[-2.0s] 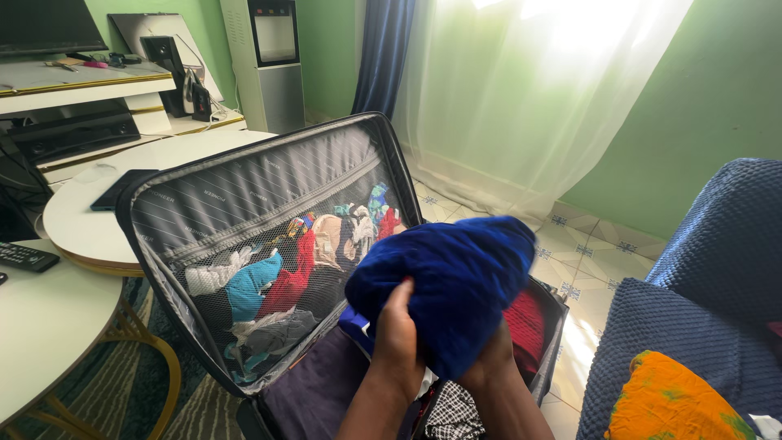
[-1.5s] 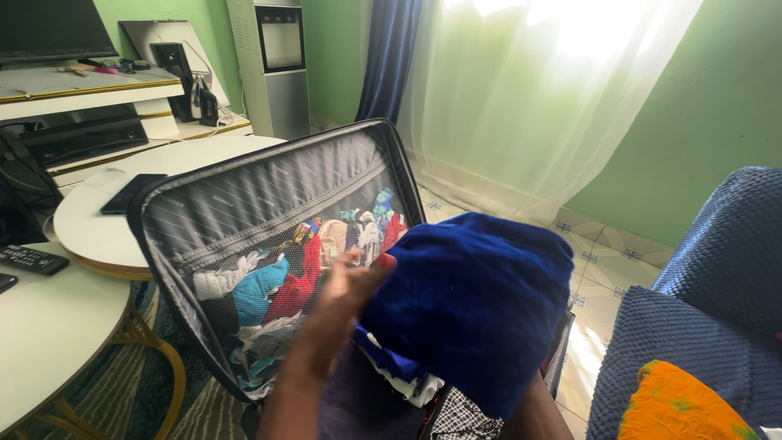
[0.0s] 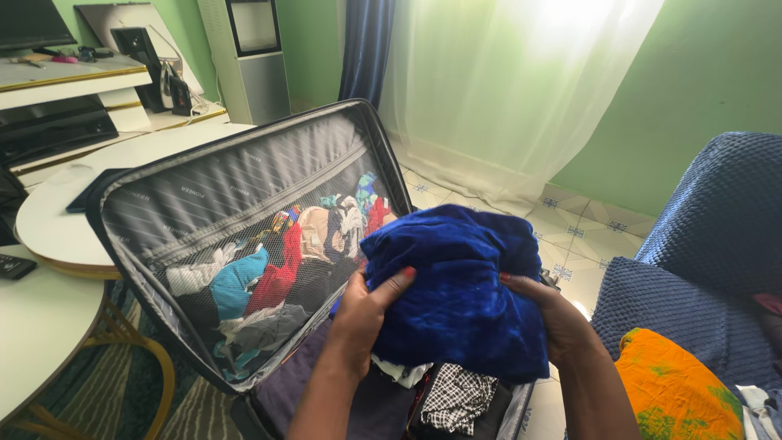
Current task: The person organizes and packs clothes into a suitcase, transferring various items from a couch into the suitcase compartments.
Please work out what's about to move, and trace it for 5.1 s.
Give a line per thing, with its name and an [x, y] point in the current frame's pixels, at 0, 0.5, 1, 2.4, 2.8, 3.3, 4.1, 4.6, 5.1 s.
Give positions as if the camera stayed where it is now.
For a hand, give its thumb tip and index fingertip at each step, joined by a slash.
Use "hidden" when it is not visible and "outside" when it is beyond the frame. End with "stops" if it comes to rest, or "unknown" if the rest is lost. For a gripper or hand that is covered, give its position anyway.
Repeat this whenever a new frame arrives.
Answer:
blue velvet garment: [456, 291] [458, 292] [453, 287] [472, 367] [470, 370] [474, 373] [463, 400] stops
orange and green tie-dye garment: [674, 391] [674, 391] [674, 391] [674, 391] [674, 391] [674, 391] [681, 385] [632, 341] [481, 304]
left hand: [410, 272]/[399, 258] [432, 283]/[424, 271] [421, 279]/[425, 282] [499, 384]/[487, 333] [505, 392]/[494, 345] [507, 383]/[492, 347] [692, 397]/[673, 393] [571, 322]/[586, 322] [422, 280]/[442, 273]
right hand: [507, 277]/[488, 275] [508, 271]/[486, 273] [545, 265]/[536, 269] [530, 257]/[528, 256] [525, 258]/[523, 257] [585, 259]/[575, 257] [747, 281]/[726, 271] [722, 280]/[705, 273] [512, 270]/[475, 269]

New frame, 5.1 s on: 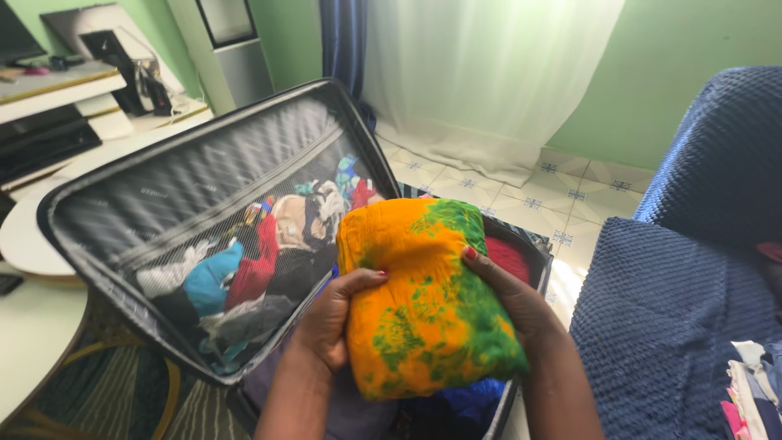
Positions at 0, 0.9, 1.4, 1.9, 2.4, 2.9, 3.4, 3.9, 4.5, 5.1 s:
orange and green tie-dye garment: [425, 297] [479, 327] [467, 349] [462, 343] [454, 301] [429, 307] [483, 322] [461, 350] [459, 341] [462, 341]
left hand: [381, 275]/[404, 265] [329, 263]/[345, 262] [317, 264]/[331, 262] [344, 260]/[357, 259] [443, 285]/[408, 261] [406, 283]/[431, 282] [375, 277]/[379, 278] [414, 308]/[401, 291] [466, 403]/[457, 337] [471, 405]/[462, 334]
right hand: [472, 255]/[440, 257] [515, 325]/[499, 316] [504, 349]/[497, 352] [479, 335]/[469, 338] [495, 294]/[473, 287] [464, 278]/[438, 280] [510, 321]/[492, 304] [497, 349]/[511, 312] [463, 341]/[477, 316] [466, 340]/[483, 318]

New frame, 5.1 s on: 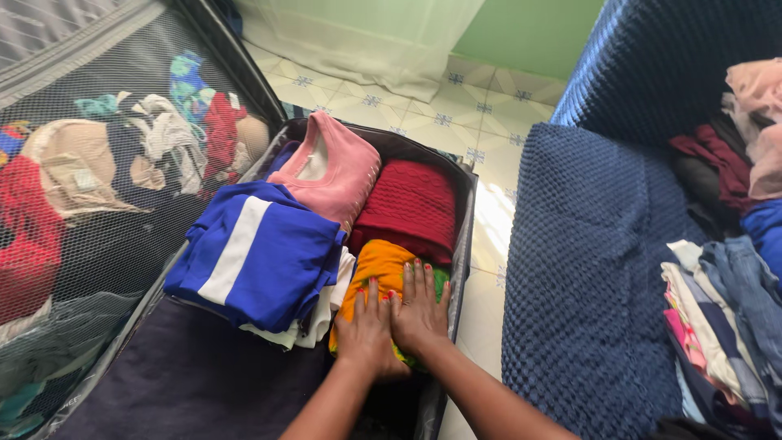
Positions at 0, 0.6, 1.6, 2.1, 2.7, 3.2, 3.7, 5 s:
orange and green tie-dye garment: [389, 299] [382, 302] [392, 322] stops
left hand: [404, 375]/[388, 289] [396, 393]/[383, 295] outside outside outside outside outside outside
right hand: [393, 295]/[411, 264] [390, 297]/[408, 267] outside outside outside outside outside outside

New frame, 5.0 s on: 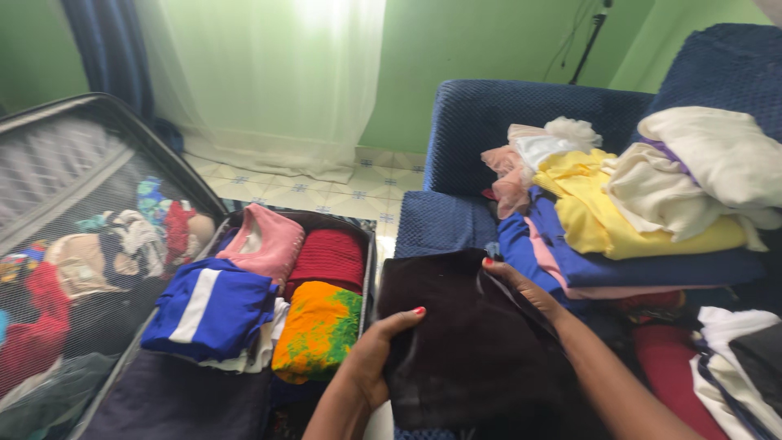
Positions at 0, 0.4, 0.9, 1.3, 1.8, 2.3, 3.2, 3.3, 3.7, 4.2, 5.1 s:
black velvet garment: [470, 345] [406, 345] [413, 312] [348, 254] [322, 242] [321, 244] [333, 249] [333, 245] [338, 247] [336, 251] [335, 269]
left hand: [419, 314]/[435, 324] [381, 335]/[377, 326] [377, 350]/[339, 341] [298, 298]/[270, 293] [259, 277]/[243, 276] [297, 278]/[274, 268] [326, 330]/[304, 299] [315, 321]/[302, 295] [319, 320]/[311, 298] [346, 363]/[304, 306] [445, 325]/[393, 268]
right hand: [494, 263]/[477, 282] [437, 300]/[423, 305] [454, 289]/[442, 286] [376, 237]/[364, 241] [344, 233]/[346, 235] [317, 244]/[326, 213] [326, 286]/[336, 232] [328, 285]/[338, 232] [344, 287]/[344, 233] [337, 291]/[338, 238] [398, 265]/[398, 245]

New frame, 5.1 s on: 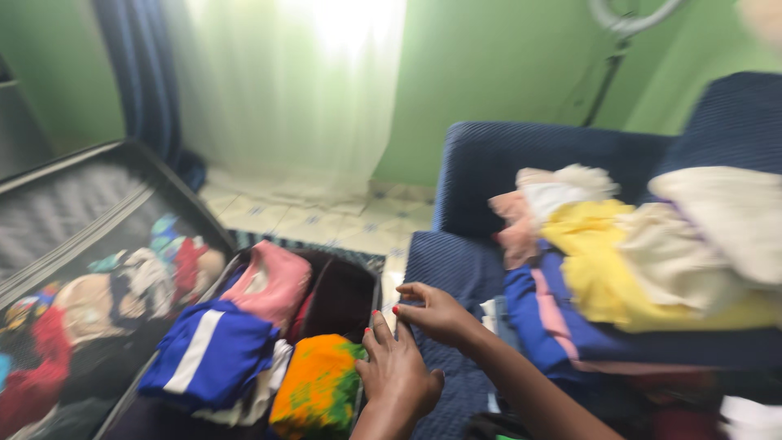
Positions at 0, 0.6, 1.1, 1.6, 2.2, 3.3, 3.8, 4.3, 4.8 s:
left hand: [439, 377]/[390, 314] outside/[559, 434] outside outside outside outside outside outside outside
right hand: [395, 310]/[398, 288] [671, 368]/[644, 331] outside outside outside outside outside outside outside

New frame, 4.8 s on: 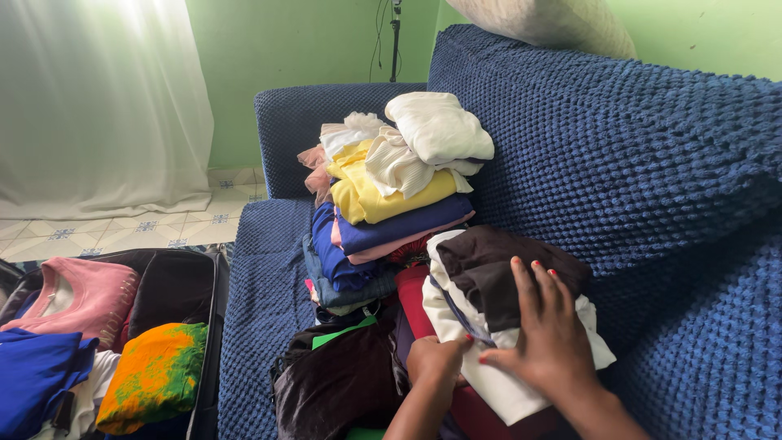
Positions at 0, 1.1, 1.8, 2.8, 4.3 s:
stack of black, white and denim clothes: [507, 293] [504, 289] [511, 299] [513, 313] [260, 293]
left hand: [468, 340]/[460, 351] [460, 276]/[500, 305] [477, 269]/[513, 272] [470, 289]/[515, 293] [241, 261]/[257, 262]
right hand: [482, 359]/[520, 259] [503, 324]/[513, 244] [517, 260]/[519, 243] [533, 272]/[523, 263] [286, 272]/[282, 251]

